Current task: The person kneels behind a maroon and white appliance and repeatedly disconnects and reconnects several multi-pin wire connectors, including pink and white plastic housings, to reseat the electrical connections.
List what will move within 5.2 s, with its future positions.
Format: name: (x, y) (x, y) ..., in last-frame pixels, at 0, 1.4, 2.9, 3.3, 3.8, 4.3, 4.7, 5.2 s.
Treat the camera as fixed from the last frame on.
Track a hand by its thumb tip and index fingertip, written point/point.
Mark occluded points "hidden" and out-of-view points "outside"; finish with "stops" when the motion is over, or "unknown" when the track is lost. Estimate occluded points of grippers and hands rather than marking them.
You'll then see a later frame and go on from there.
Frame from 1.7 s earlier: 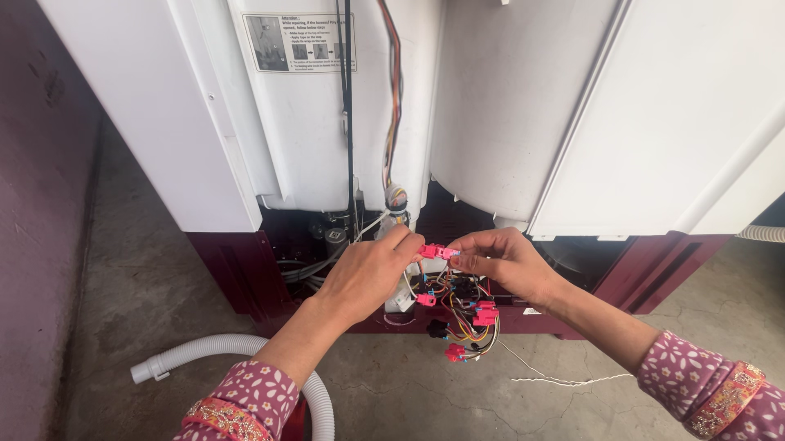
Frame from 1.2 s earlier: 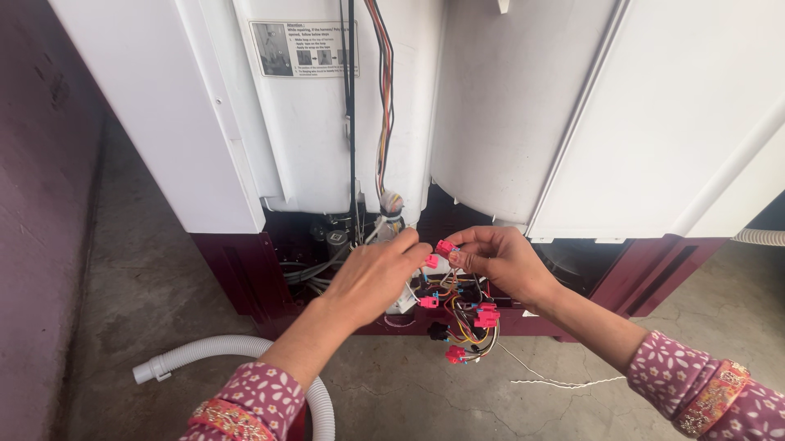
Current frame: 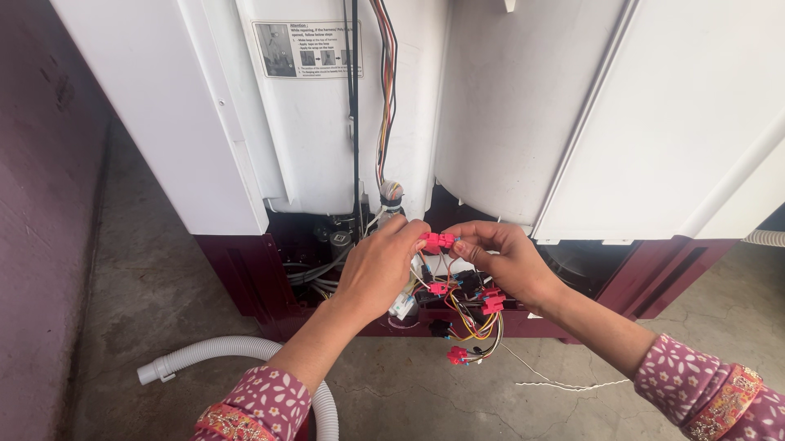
small pink connector socket: (430, 243) (432, 233) (436, 232) (441, 230) (442, 227) (449, 227) (454, 240) (461, 243)
small pink connector plug: (446, 240) (451, 234) (458, 231) (455, 231) (453, 229) (458, 233) (459, 243) (467, 247)
left hand: (420, 244)/(424, 233) (419, 234)/(425, 224) (421, 236)/(430, 221) (427, 230)/(434, 217) (429, 231)/(435, 221) (435, 236)/(436, 223) (443, 253)/(447, 238) (441, 254)/(457, 239)
right hand: (456, 245)/(443, 242) (460, 244)/(454, 232) (464, 234)/(455, 225) (461, 235)/(453, 223) (457, 234)/(449, 224) (467, 229)/(451, 246) (464, 244)/(457, 262) (471, 247)/(464, 265)

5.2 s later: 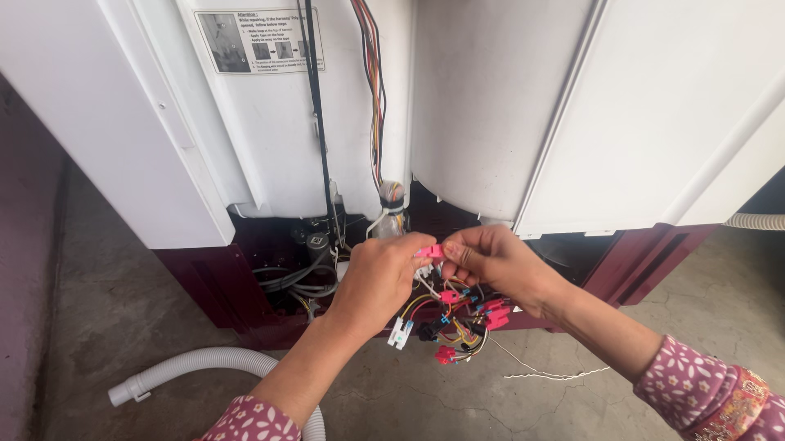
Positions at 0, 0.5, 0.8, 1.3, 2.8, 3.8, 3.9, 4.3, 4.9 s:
small pink connector socket: (424, 252) (405, 268) (390, 276) (364, 289) stops
small pink connector plug: (435, 252) (412, 275) (398, 281) (373, 290) stops
large pink connector plug: (445, 355) (445, 355) (445, 355) (445, 355) (445, 355) (428, 333) (430, 324) (445, 309) (432, 316)
large pink connector socket: (497, 316) (497, 316) (497, 316) (497, 316) (474, 378) (451, 327) (459, 327) (484, 339) (452, 326)
left hand: (416, 255)/(431, 239) (394, 270)/(407, 255) (392, 281)/(389, 267) (431, 307)/(435, 305) (351, 348)/(361, 338) (415, 333)/(413, 308) (413, 325)/(415, 298) (413, 297)/(426, 270) (407, 305)/(427, 275)
right hand: (448, 245)/(441, 265) (450, 227)/(434, 243) (461, 247)/(448, 254) (477, 319)/(493, 325) (452, 330)/(457, 331) (459, 295)/(457, 287) (457, 297)/(456, 286) (468, 292)/(464, 284) (463, 273)/(458, 277)

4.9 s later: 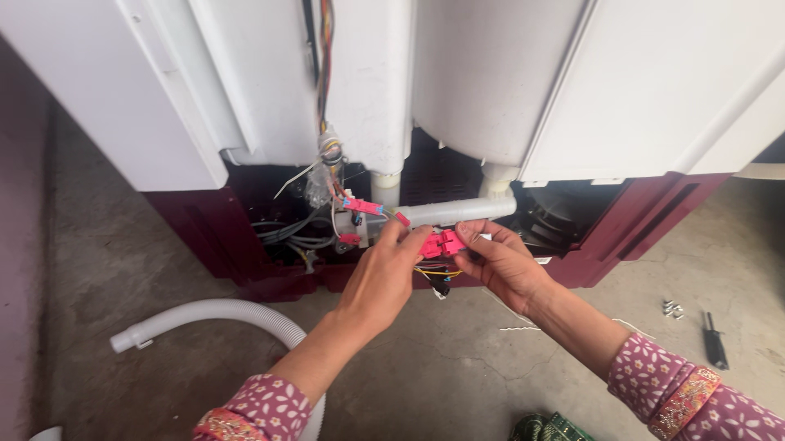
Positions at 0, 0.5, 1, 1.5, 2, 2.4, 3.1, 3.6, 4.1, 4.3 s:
large pink connector plug: (430, 246) (428, 247) (424, 237) (423, 248) (433, 263) stops
large pink connector socket: (451, 241) (447, 242) (449, 241) (443, 247) (451, 259) (449, 264) stops
left hand: (405, 259)/(427, 227) (423, 259)/(426, 228) (423, 245)/(423, 226) (437, 257)/(431, 247) (437, 274)/(428, 252) (433, 275)/(426, 253) (433, 277)/(424, 255) (435, 276)/(424, 258) (442, 279)/(429, 260) (442, 284)/(428, 257)
right hand: (465, 228)/(459, 233) (459, 224)/(455, 232) (466, 221)/(462, 225) (465, 241)/(468, 241) (463, 265)/(471, 257) (462, 272)/(468, 266) (460, 275)/(467, 270) (460, 274)/(465, 266) (467, 267)/(463, 257) (467, 270)/(465, 260)

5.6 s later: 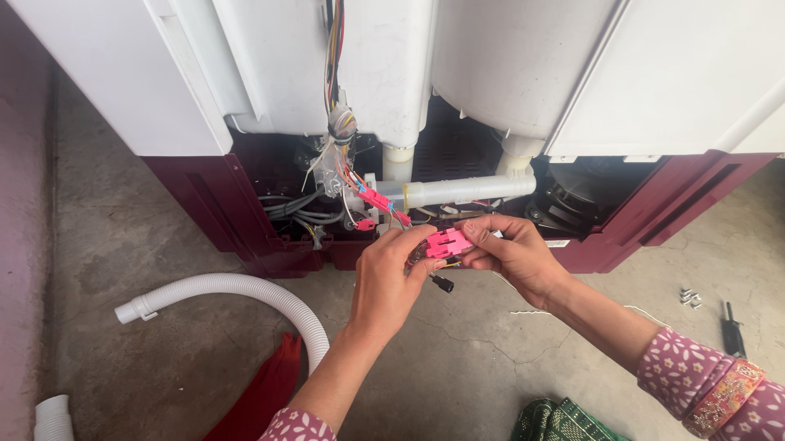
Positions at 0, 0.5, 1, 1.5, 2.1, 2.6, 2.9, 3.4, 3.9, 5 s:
large pink connector plug: (438, 245) (436, 247) (435, 245) (440, 244) (441, 249) (437, 254) (436, 256) (435, 255) (436, 258) (437, 266)
large pink connector socket: (459, 240) (456, 240) (456, 238) (461, 238) (461, 246) (458, 251) (457, 252) (454, 250) (456, 253) (457, 261)
left hand: (440, 263)/(431, 231) (442, 261)/(431, 233) (442, 255)/(430, 234) (441, 246)/(435, 232) (447, 258)/(438, 241) (442, 261)/(435, 247) (442, 263)/(434, 248) (440, 260)/(432, 247) (441, 260)/(435, 253) (443, 281)/(435, 256)
right hand: (473, 227)/(460, 231) (465, 224)/(457, 235) (471, 235)/(459, 227) (479, 238)/(472, 230) (477, 251)/(477, 248) (472, 262)/(474, 257) (471, 263)/(472, 259) (466, 258)/(469, 252) (466, 261)/(470, 256) (465, 272)/(458, 256)

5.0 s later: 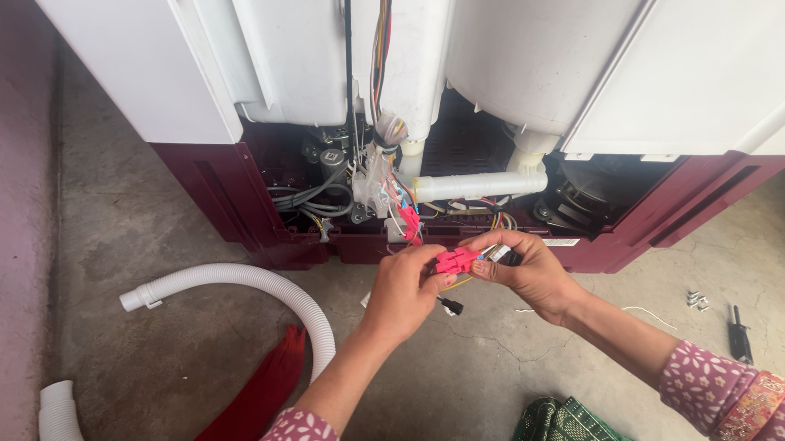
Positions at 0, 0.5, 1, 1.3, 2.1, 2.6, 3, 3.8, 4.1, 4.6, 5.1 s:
large pink connector plug: (446, 262) (455, 261) (455, 256) (454, 258) (457, 256) (448, 256) (453, 252) (456, 245) (460, 244) (460, 247) (461, 251)
large pink connector socket: (466, 258) (474, 258) (473, 251) (471, 253) (477, 256) (472, 251) (473, 243) (472, 235) (477, 236) (476, 237) (478, 244)
left hand: (452, 278)/(445, 252) (461, 270)/(460, 261) (459, 254)/(456, 267) (462, 254)/(459, 266) (466, 269)/(458, 253) (445, 272)/(447, 238) (443, 263)/(456, 235) (457, 263)/(455, 225) (457, 260)/(458, 226) (468, 269)/(459, 232) (465, 270)/(464, 234)
right hand: (474, 269)/(467, 253) (485, 256)/(471, 246) (485, 244)/(471, 241) (483, 246)/(469, 243) (483, 263)/(474, 252) (490, 248)/(476, 239) (489, 219)/(481, 250) (483, 210)/(478, 242) (486, 209)/(479, 243) (480, 208)/(483, 246) (483, 216)/(479, 247)

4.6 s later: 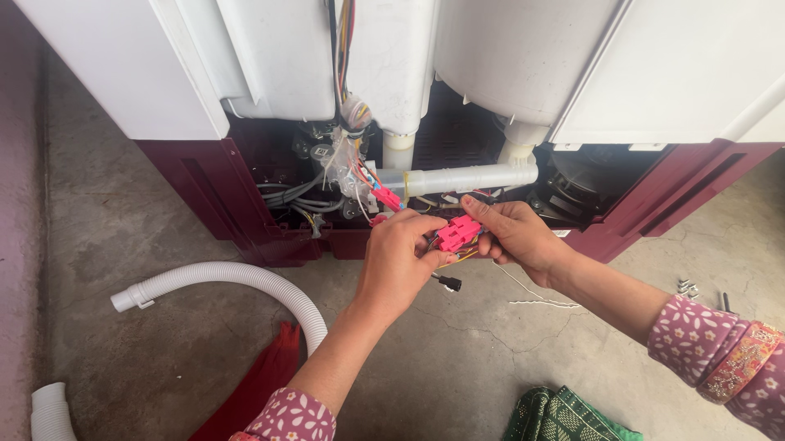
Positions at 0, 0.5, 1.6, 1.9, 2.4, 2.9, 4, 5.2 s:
large pink connector plug: (449, 238) (450, 242) (451, 231) (456, 234) (455, 232) (457, 230) (423, 266) (433, 269)
large pink connector socket: (466, 228) (468, 235) (469, 227) (474, 231) (472, 230) (472, 231) (437, 267) (442, 272)
left hand: (457, 260)/(448, 223) (454, 261)/(453, 225) (457, 244)/(450, 221) (463, 245)/(455, 225) (463, 242)/(456, 219) (461, 240)/(457, 213) (393, 290)/(407, 271) (414, 261)/(419, 240)
right hand: (470, 199)/(474, 236) (473, 207)/(469, 237) (480, 236)/(469, 218) (481, 239)/(468, 229) (477, 240)/(463, 225) (477, 241)/(465, 226) (530, 196)/(521, 203) (464, 255)/(473, 260)

